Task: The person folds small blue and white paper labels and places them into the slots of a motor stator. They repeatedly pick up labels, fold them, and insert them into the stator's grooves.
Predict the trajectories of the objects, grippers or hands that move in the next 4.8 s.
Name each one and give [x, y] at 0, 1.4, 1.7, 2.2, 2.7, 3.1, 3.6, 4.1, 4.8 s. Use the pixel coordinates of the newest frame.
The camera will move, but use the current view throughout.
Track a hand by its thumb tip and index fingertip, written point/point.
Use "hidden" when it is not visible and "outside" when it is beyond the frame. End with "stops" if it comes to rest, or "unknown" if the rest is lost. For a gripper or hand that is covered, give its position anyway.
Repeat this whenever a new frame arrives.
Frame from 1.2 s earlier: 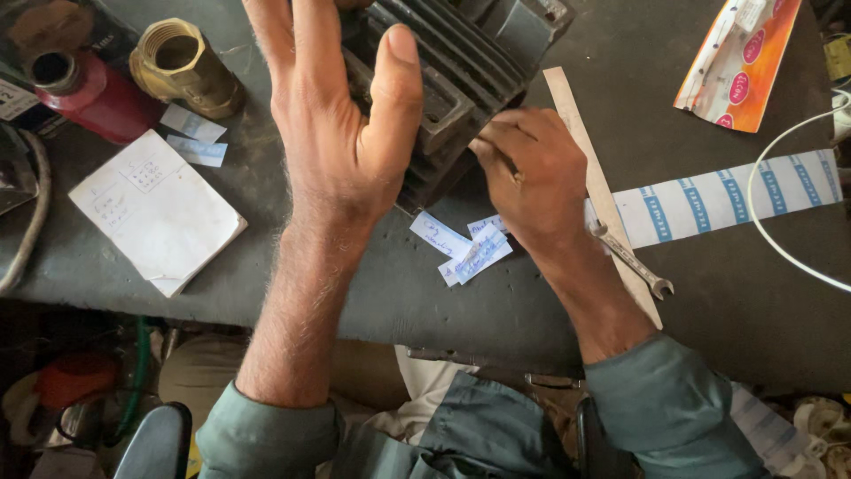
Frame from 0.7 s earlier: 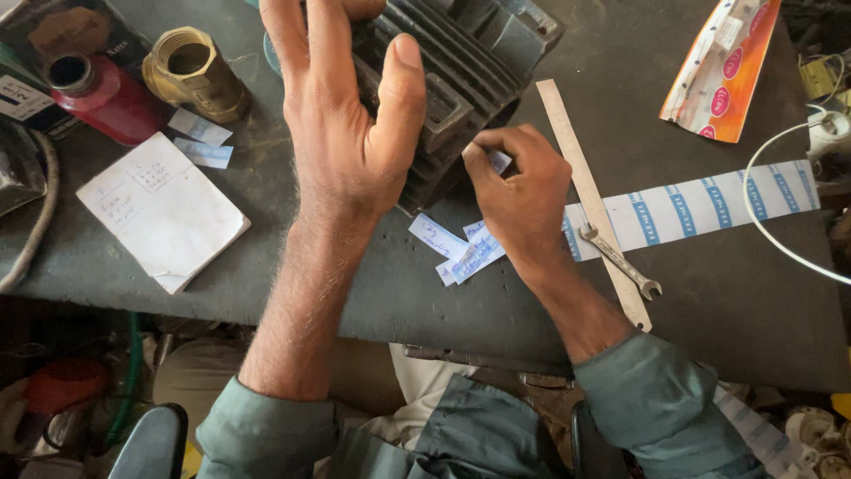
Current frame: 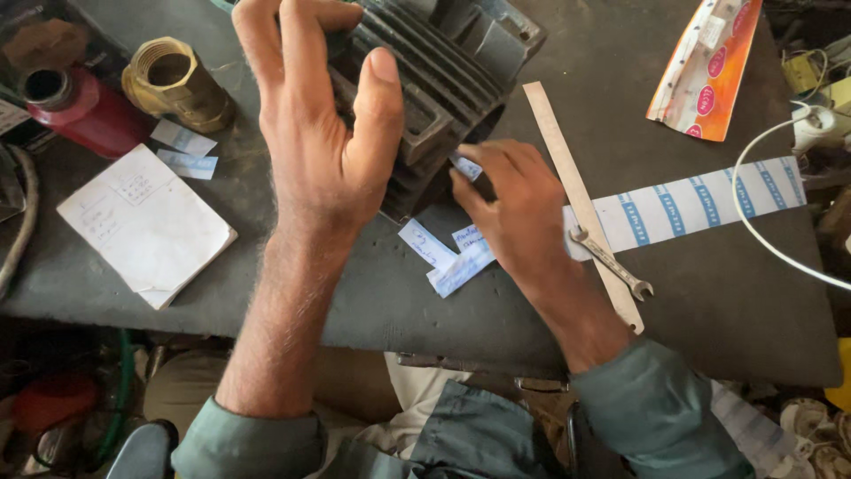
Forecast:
dark finned motor stator: [423, 90] [429, 82] [443, 84] [429, 98] [426, 106] [432, 105] [441, 99] [416, 104] [416, 104]
left hand: [383, 61]/[346, 27] [386, 55]/[353, 26] [397, 59]/[360, 23] [361, 85]/outside [359, 84]/outside [371, 71]/[333, 4] [388, 76]/[338, 13] [427, 304]/[413, 280] [423, 263]/[404, 240]
right hand: [455, 172]/[464, 149] [457, 159]/[464, 141] [459, 154]/[467, 140] [459, 153]/[467, 140] [463, 156]/[466, 146] [463, 151]/[469, 143] [488, 146]/[492, 134] [482, 266]/[487, 239] [457, 255]/[456, 244]

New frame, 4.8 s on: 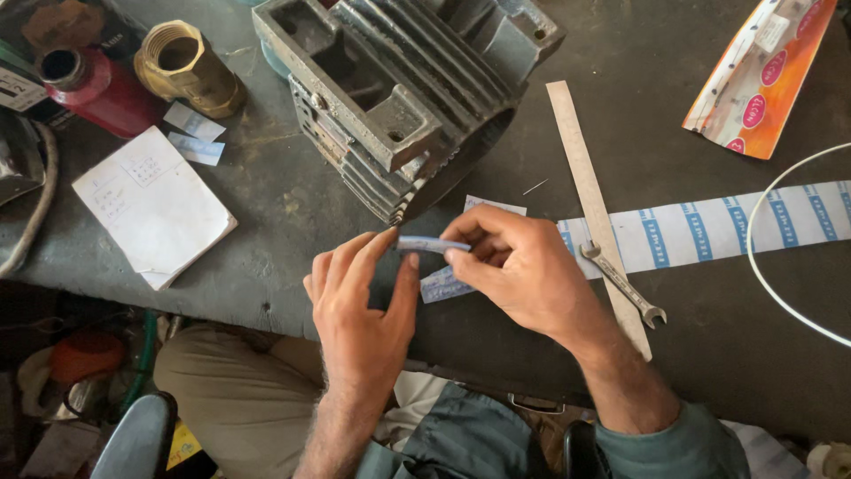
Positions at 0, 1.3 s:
blue and white paper label: [433, 245] [501, 268]
overlapping blue and white paper labels: [444, 285] [475, 259]
left hand: [411, 262]/[392, 237] [460, 287]/[459, 256]
right hand: [447, 258]/[448, 245] [491, 281]/[503, 237]

